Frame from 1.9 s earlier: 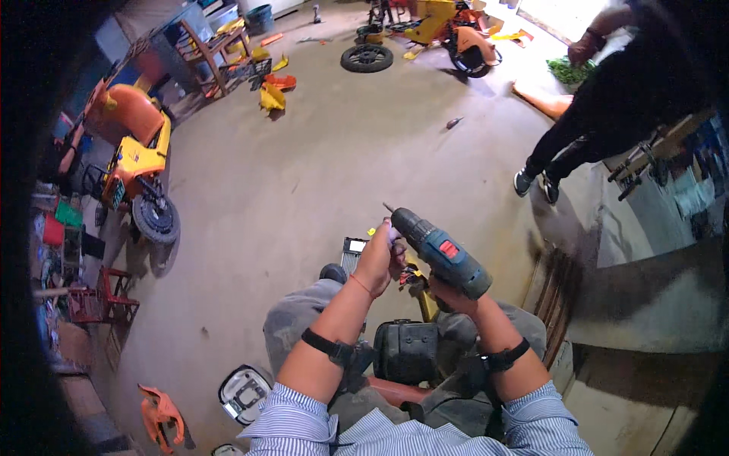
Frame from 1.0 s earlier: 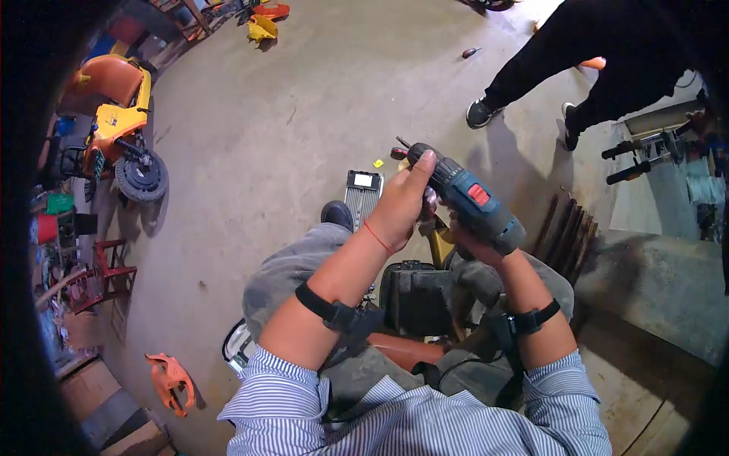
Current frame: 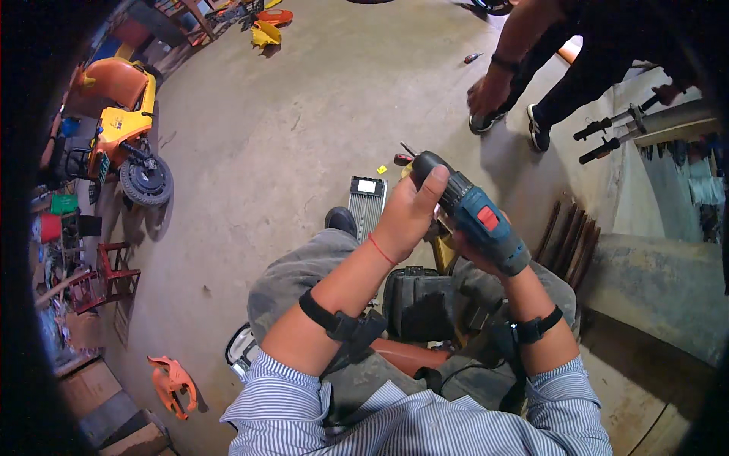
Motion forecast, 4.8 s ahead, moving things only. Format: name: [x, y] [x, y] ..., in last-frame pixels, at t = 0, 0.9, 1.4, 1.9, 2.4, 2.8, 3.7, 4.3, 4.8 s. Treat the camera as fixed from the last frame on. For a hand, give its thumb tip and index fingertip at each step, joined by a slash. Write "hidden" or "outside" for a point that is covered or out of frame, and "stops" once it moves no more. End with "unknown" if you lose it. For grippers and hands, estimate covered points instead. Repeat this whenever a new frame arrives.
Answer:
blue and black cordless drill: [475, 214] [492, 198] [450, 199] [444, 197] [462, 190] [446, 194] [455, 193] [444, 189] [450, 193]
left hand: [439, 167]/[453, 187] [400, 157]/[406, 159] [374, 147]/[390, 154] [364, 147]/[380, 148] [355, 150]/[367, 141] [358, 149]/[371, 145] [362, 151]/[375, 150] stops
right hand: [458, 232]/[451, 213] [478, 235]/[476, 212] [454, 242]/[445, 218] [446, 238]/[435, 207] [452, 232]/[431, 223] [437, 238]/[422, 224] [446, 232]/[424, 223] [432, 233]/[419, 221] [438, 236]/[427, 227]

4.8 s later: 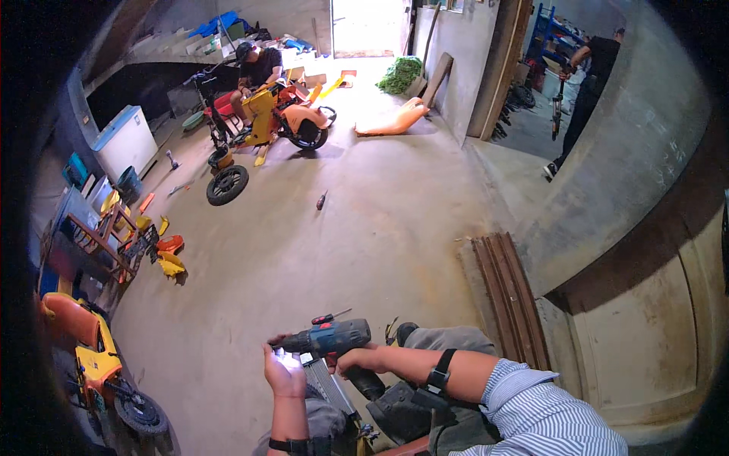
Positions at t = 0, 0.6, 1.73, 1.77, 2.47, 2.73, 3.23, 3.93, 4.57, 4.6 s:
blue and black cordless drill: [328, 339] [341, 337] [334, 333] [336, 333] [339, 332] [341, 329] [351, 314] [370, 322] [345, 332] [344, 333]
left hand: [262, 344]/[274, 339] [271, 344]/[285, 337] [264, 340]/[280, 335] [262, 341]/[277, 336] [265, 340]/[278, 337] [265, 338]/[279, 335] [282, 334]/[295, 333] [221, 344]/[233, 341] [234, 355]/[248, 353] [234, 356]/[249, 354]
right hand: [339, 370]/[330, 368] [346, 369]/[341, 367] [348, 366]/[337, 361] [347, 366]/[336, 361] [351, 363]/[342, 359] [352, 358]/[343, 352] [364, 342]/[348, 333] [375, 343]/[374, 342] [342, 344]/[344, 347] [341, 344]/[343, 347]

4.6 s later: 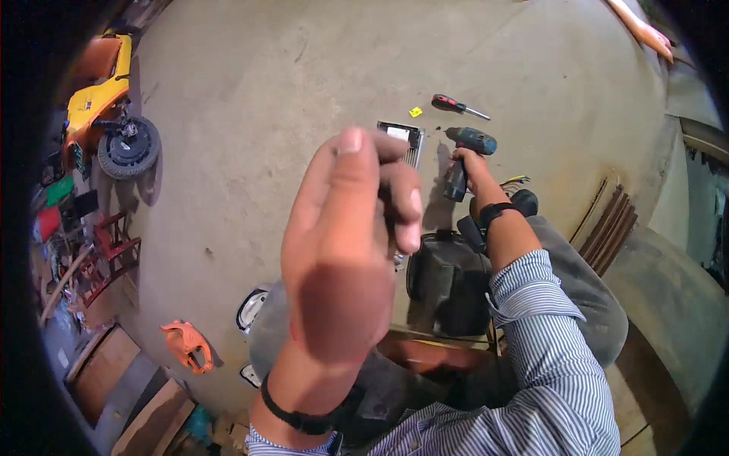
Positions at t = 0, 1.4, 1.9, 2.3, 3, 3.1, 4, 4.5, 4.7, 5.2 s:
blue and black cordless drill: [470, 142] [471, 163] [470, 176] [457, 160] [577, 165] [631, 207] [639, 205] [642, 189] [650, 191] [656, 231]
left hand: [356, 136]/[404, 150] [425, 166]/[445, 181] [443, 183]/[456, 180] [436, 190]/[444, 179] [439, 137]/[421, 132] [428, 161]/[414, 155] [433, 160]/[422, 154] [435, 154]/[423, 153] [438, 151]/[423, 157] [448, 118]/[449, 126]
right hand: [456, 152]/[455, 155] [457, 178]/[456, 178] [454, 186]/[452, 186] [443, 172]/[442, 175] [556, 187]/[549, 190] [609, 228]/[596, 228] [642, 222]/[625, 220] [645, 204]/[627, 207] [653, 207]/[632, 207] [645, 242]/[633, 233]

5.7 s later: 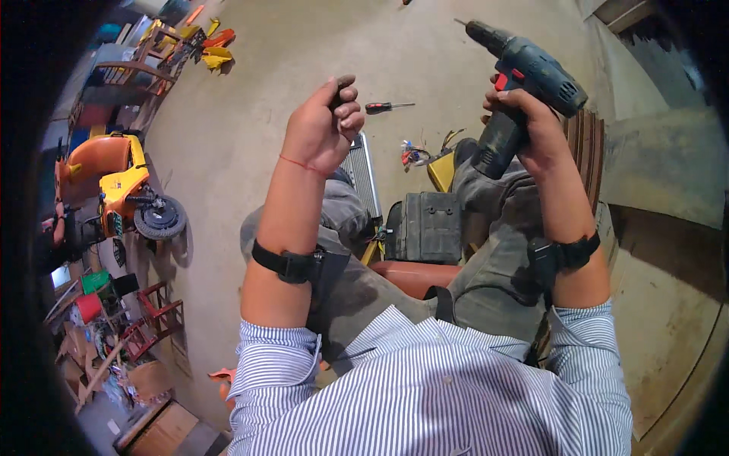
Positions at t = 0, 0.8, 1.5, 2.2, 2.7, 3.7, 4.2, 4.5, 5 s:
blue and black cordless drill: [527, 71] [476, 97] [477, 109] [466, 149] [458, 131] [489, 134] [485, 202] [474, 211] [472, 210]
small dark screw: hidden [355, 107] [366, 97] [373, 109] [371, 112] [411, 109] hidden hidden hidden
left hand: [337, 79]/[354, 81] [332, 101]/[356, 99] [350, 93]/[371, 86] [358, 99]/[378, 104] [353, 105]/[372, 105] [393, 109]/[410, 110] [446, 200]/[455, 207] [445, 209]/[454, 215] [447, 212]/[459, 210]
right hand: [507, 90]/[495, 86] [473, 140]/[451, 125] [471, 153]/[458, 135] [468, 148]/[456, 124] [454, 167]/[446, 151] [487, 167]/[468, 172] [479, 223]/[472, 230] [467, 231]/[461, 238] [465, 232]/[459, 236]

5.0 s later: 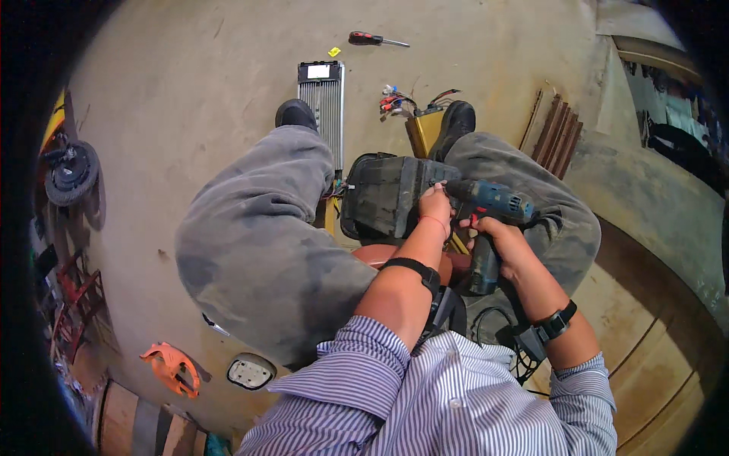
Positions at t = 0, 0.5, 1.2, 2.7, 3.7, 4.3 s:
blue and black cordless drill: [490, 201] [483, 197] [493, 201] [488, 194] [488, 188] [481, 184]
left hand: [436, 183]/[449, 182] [435, 185]/[446, 186] [443, 193]/[450, 196] [442, 196]/[448, 199] [435, 197]/[433, 201] [413, 184]/[406, 182]

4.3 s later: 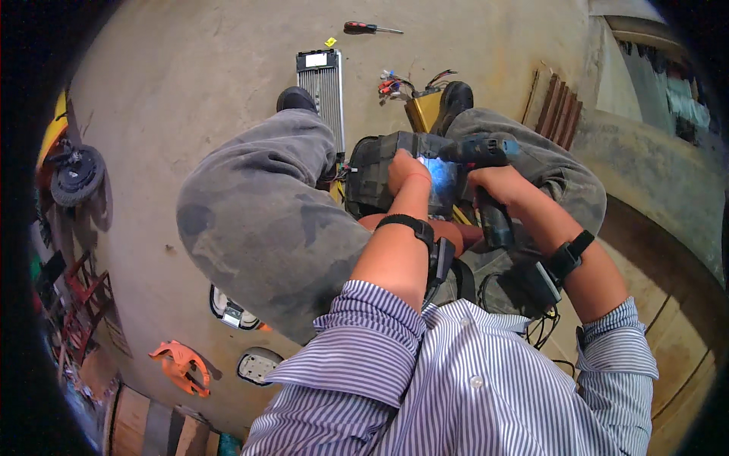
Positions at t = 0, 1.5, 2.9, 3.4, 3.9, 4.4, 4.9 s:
blue and black cordless drill: [481, 152] [479, 153] [465, 155] stops
right hand: [471, 182]/[470, 187] [466, 182]/[467, 181] [459, 182]/[458, 174] [460, 185]/[459, 167] [456, 185]/[449, 162] [459, 186]/[456, 169] [461, 186]/[457, 172]

